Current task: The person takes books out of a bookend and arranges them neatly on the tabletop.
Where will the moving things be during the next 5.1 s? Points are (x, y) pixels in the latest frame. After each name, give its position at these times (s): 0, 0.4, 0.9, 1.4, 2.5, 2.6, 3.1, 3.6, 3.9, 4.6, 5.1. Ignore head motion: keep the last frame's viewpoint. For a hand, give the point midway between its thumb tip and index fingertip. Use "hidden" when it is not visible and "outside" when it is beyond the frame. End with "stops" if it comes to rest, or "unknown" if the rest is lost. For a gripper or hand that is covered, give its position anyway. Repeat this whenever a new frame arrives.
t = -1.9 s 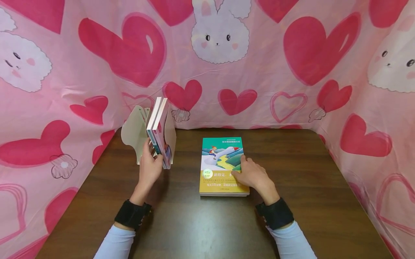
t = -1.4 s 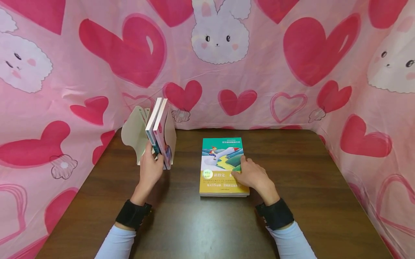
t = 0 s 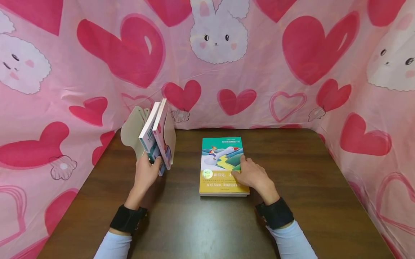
white and teal JINGDIAN storybook: (152, 140) (150, 142) (150, 141) (150, 142) (144, 147) (144, 148) (142, 153) (141, 159) (140, 163) (144, 169) (149, 171)
left hand: (155, 150) (153, 151) (153, 147) (153, 149) (146, 157) (146, 157) (144, 164) (141, 171) (140, 174) (144, 182) (150, 184)

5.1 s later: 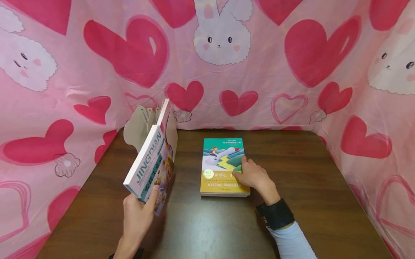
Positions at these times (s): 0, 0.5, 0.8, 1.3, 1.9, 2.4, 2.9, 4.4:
white and teal JINGDIAN storybook: (151, 169) (159, 167) (162, 164) (165, 159) (168, 153) (172, 152) (173, 150) (189, 153)
left hand: (152, 182) (158, 179) (160, 175) (163, 169) (165, 162) (168, 159) (171, 157) (176, 150)
right hand: (239, 167) (239, 167) (239, 168) (240, 167) (240, 167) (240, 167) (241, 163) (223, 147)

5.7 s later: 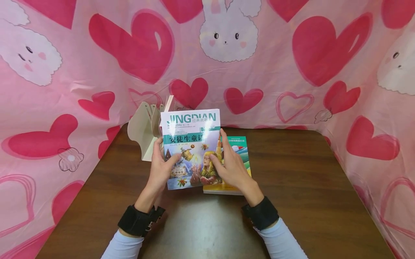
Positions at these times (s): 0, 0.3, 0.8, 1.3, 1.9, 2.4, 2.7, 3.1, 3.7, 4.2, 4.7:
white and teal JINGDIAN storybook: (191, 149) (192, 149) (195, 147) (199, 148) (206, 152) (211, 153) (214, 154) (217, 155) (221, 158) (224, 159) (225, 160)
left hand: (172, 145) (169, 149) (173, 149) (177, 149) (185, 149) (190, 149) (193, 150) (197, 150) (202, 153) (206, 154) (209, 156)
right hand: (214, 143) (214, 143) (217, 142) (219, 142) (225, 144) (229, 145) (232, 145) (234, 148) (238, 150) (239, 152) (241, 154)

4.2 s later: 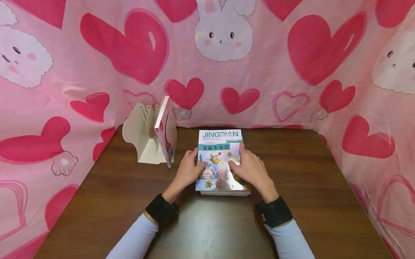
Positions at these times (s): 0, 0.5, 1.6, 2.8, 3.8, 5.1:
left hand: (202, 155) (206, 157) (208, 160) (207, 162) (194, 165) (168, 144)

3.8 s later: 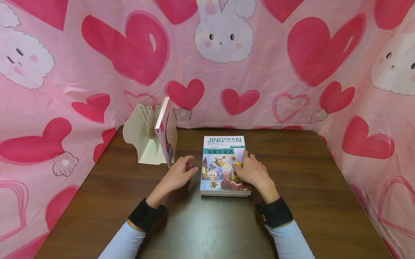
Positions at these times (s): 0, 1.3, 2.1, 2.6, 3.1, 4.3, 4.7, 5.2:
pink illustrated storybook: (165, 132) (164, 132) (164, 133) (164, 134) (162, 134) (157, 138) (155, 140) (153, 143)
left hand: (195, 165) (168, 145) (168, 146) (169, 145) (166, 146) (160, 149) (157, 151) (155, 155)

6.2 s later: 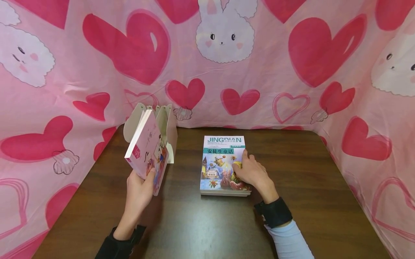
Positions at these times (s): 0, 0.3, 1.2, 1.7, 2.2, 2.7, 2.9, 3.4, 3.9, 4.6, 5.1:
pink illustrated storybook: (149, 150) (148, 152) (155, 156) (162, 156) (163, 152) (165, 151) (168, 150) (173, 146) (178, 142) (187, 145) (187, 147)
left hand: (149, 163) (149, 166) (156, 171) (160, 168) (160, 163) (162, 159) (165, 157) (169, 151) (171, 147) (173, 146) (168, 150)
right hand: (240, 159) (240, 159) (241, 159) (240, 159) (240, 159) (239, 157) (238, 154) (225, 147) (213, 142) (208, 142) (208, 142)

